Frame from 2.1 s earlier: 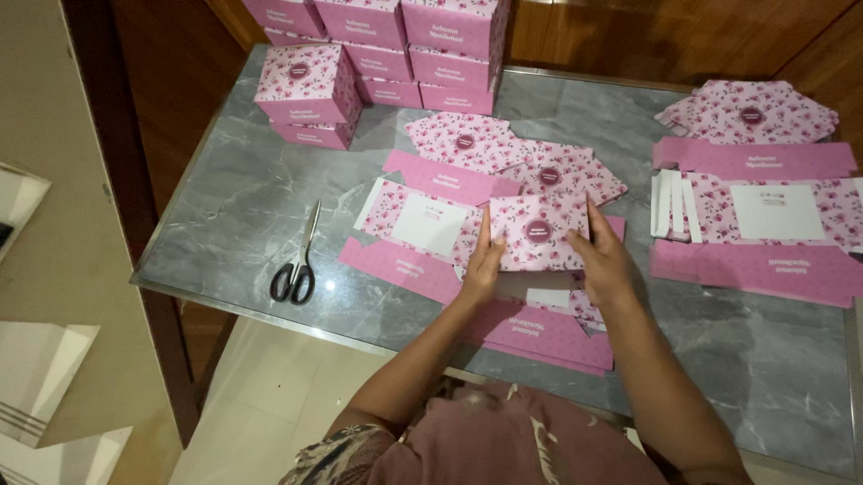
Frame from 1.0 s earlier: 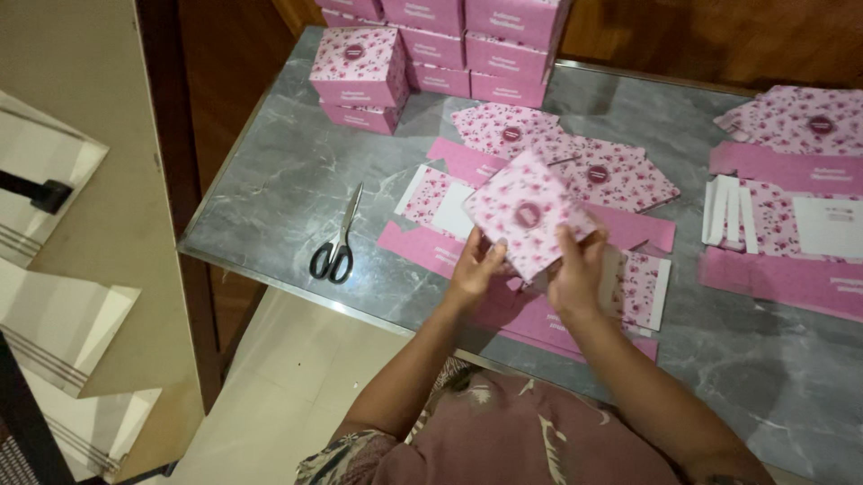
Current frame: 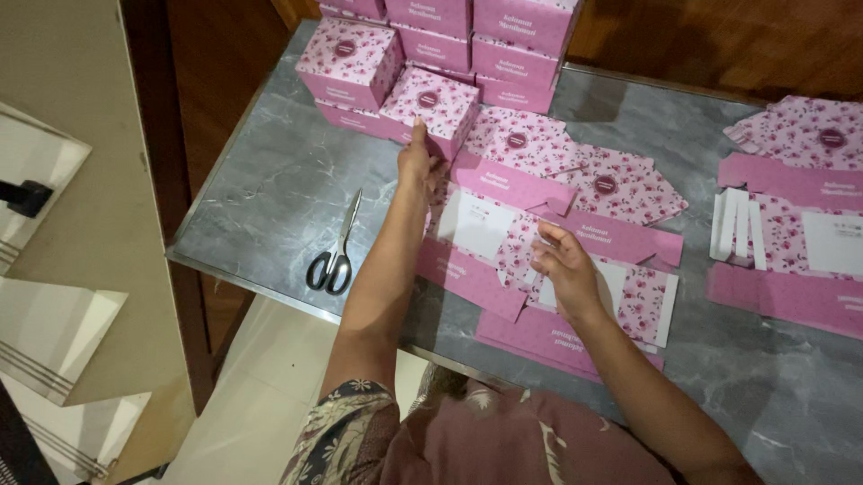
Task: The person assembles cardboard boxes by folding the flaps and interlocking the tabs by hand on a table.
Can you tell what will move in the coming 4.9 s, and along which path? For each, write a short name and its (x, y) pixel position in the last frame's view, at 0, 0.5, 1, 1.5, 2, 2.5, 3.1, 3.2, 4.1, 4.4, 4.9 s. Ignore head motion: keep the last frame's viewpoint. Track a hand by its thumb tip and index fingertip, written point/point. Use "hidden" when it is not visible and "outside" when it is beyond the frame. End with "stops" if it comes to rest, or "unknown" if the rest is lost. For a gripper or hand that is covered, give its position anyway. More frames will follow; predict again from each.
flat pink floral box blank: (492, 213) (492, 213) (523, 229) (623, 256) (730, 233) (601, 243) (604, 260) (594, 258) (597, 256) (576, 261) (570, 259)
left hand: (417, 122)/(428, 139) (432, 154)/(420, 146) (485, 240)/(471, 207) (506, 270)/(501, 236) (527, 233)/(548, 205) (455, 233)/(437, 212) (566, 332)/(575, 285) (564, 311)/(573, 280) (608, 281)/(614, 236) (597, 285)/(601, 249) (590, 241)/(591, 211)
right hand: (540, 255)/(543, 226) (542, 266)/(546, 237) (559, 257)/(577, 225) (667, 273)/(674, 251) (664, 279)/(650, 265) (576, 316)/(567, 296) (581, 337)/(584, 305) (646, 291)/(669, 259) (696, 228)/(654, 205) (618, 232)/(628, 205) (574, 249)/(589, 216)

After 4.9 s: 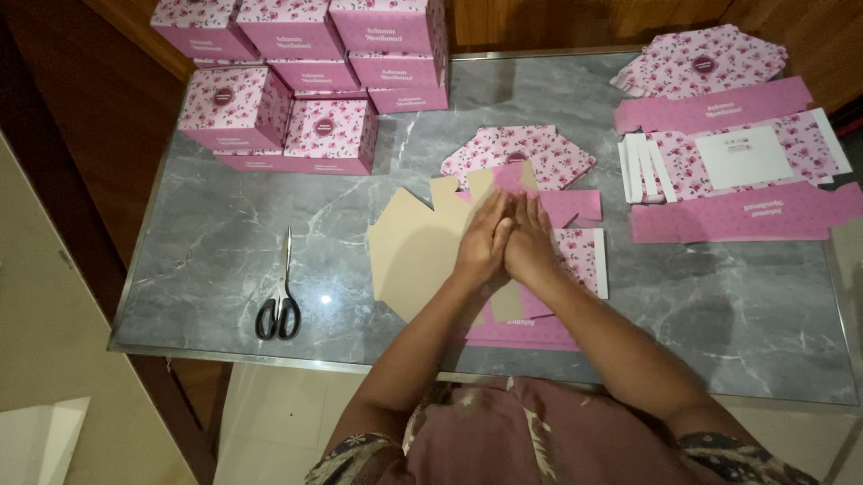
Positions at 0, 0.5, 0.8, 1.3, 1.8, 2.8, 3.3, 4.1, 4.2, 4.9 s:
flat pink floral box blank: (472, 245) (470, 244) (468, 244) (468, 245) (470, 242) (500, 236) (503, 243) (520, 245) (517, 248) (492, 265)
left hand: (510, 219)/(504, 191) (516, 239)/(503, 192) (515, 241)/(501, 194) (509, 231)/(503, 194) (508, 233)/(498, 190) (489, 270)/(479, 232) (516, 276)/(497, 232) (540, 289)/(521, 237) (537, 289)/(523, 238) (490, 274)/(487, 256)
right hand: (505, 229)/(509, 194) (519, 219)/(512, 185) (518, 240)/(520, 204) (521, 289)/(532, 249) (514, 229)/(531, 192) (618, 228)/(582, 216) (577, 189)/(538, 198) (598, 210)/(564, 202) (572, 217)/(543, 194) (487, 257)/(498, 218)

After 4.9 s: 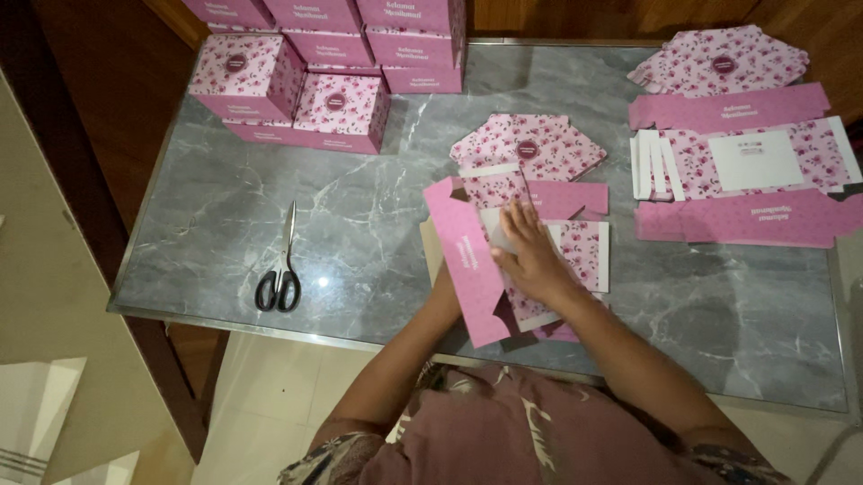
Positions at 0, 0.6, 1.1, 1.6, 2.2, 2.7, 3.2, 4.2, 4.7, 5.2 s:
flat pink floral box blank: (496, 253) (496, 255) (493, 255) (489, 250) (501, 238) (551, 207) (534, 195) (517, 214) (517, 202) (516, 199)
left hand: (494, 262)/(493, 244) (485, 285)/(476, 247) (489, 287)/(477, 245) (489, 279)/(479, 242) (496, 288)/(493, 286) (494, 257)/(473, 217) (441, 252)/(408, 214) (464, 270)/(484, 261) (467, 264)/(482, 240) (466, 253)/(495, 234)
right hand: (492, 245)/(505, 207) (487, 247)/(502, 210) (486, 235)/(496, 196) (501, 276)/(519, 232) (554, 310)/(558, 256) (627, 234)/(603, 221) (623, 198)/(680, 159) (549, 319)/(524, 307) (535, 213)/(540, 203) (537, 209)/(539, 189)

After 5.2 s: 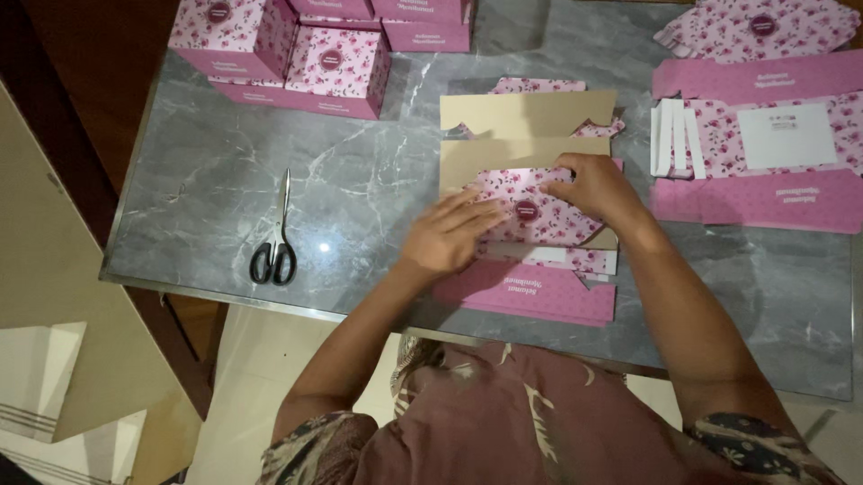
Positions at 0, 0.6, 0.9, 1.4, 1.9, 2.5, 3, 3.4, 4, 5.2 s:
flat pink floral box blank: (523, 179) (523, 179) (524, 178) (526, 177) (525, 177) (524, 175) (502, 166) (509, 185) (502, 178) (499, 177)
left hand: (468, 234)/(499, 216) (536, 226)/(539, 179) (535, 221)/(537, 180) (531, 217)/(536, 184) (484, 202)/(476, 165) (493, 197)/(476, 155) (490, 235)/(497, 231) (527, 338)/(545, 302) (567, 279)/(559, 221) (541, 257)/(542, 205)
right hand: (544, 190)/(547, 169) (562, 190)/(558, 171) (532, 274)/(538, 228) (507, 293)/(527, 236) (550, 285)/(574, 232) (572, 219)/(599, 162) (593, 198)/(596, 190) (636, 221)/(633, 191) (644, 194)/(629, 178) (526, 265)/(551, 209)

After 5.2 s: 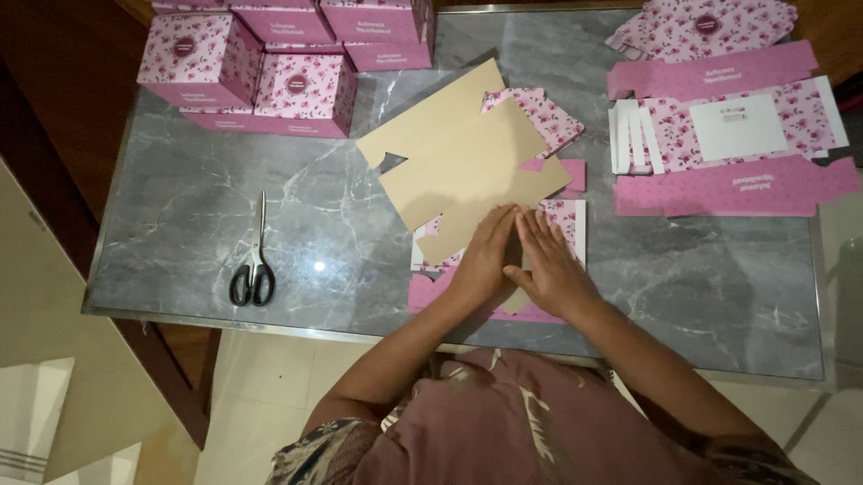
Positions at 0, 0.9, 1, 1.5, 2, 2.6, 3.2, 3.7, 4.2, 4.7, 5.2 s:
flat pink floral box blank: (472, 182) (470, 183) (473, 184) (477, 186) (478, 187) (479, 188) (474, 189) (475, 190) (487, 195) (498, 204) (495, 204)
left hand: (519, 258)/(516, 206) (516, 264)/(522, 217) (519, 254)/(524, 216) (514, 240)/(498, 197) (518, 237)/(496, 188) (516, 238)/(506, 197) (490, 236)/(480, 189) (488, 231)/(478, 190) (514, 203)/(494, 157) (525, 217)/(505, 171) (524, 219)/(504, 174)
right hand: (505, 266)/(525, 210) (510, 265)/(527, 204) (528, 275)/(545, 219) (588, 191)/(599, 157) (578, 180)/(581, 143) (556, 164)/(539, 153) (490, 239)/(494, 193) (506, 230)/(505, 200) (560, 154)/(572, 134) (552, 159)/(559, 138) (575, 128)/(541, 118)

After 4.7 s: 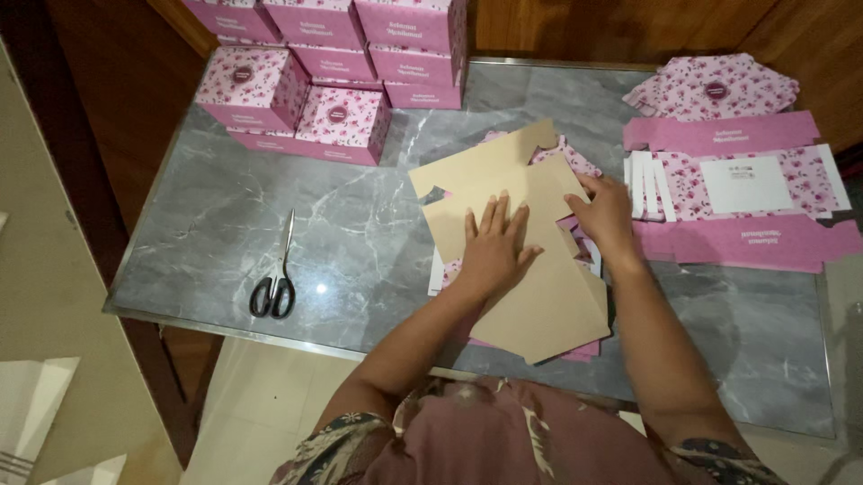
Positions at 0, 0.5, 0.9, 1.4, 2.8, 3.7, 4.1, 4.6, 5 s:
flat pink floral box blank: (512, 236) (510, 236) (509, 238) (510, 239) (489, 249) (526, 193) stops
left hand: (539, 250)/(522, 205) (538, 252)/(521, 208) (536, 257)/(516, 211) (494, 231)/(479, 191) (392, 191)/(396, 194) (471, 278)/(451, 246) (451, 281)/(455, 263) stops
right hand: (567, 198)/(574, 178) (591, 170)/(559, 159) (521, 215)/(526, 174) (502, 231)/(511, 189) (574, 306)/(561, 229) (494, 277)/(470, 247) (484, 272)/(470, 261) (491, 275)/(472, 255) (479, 270)/(474, 257)

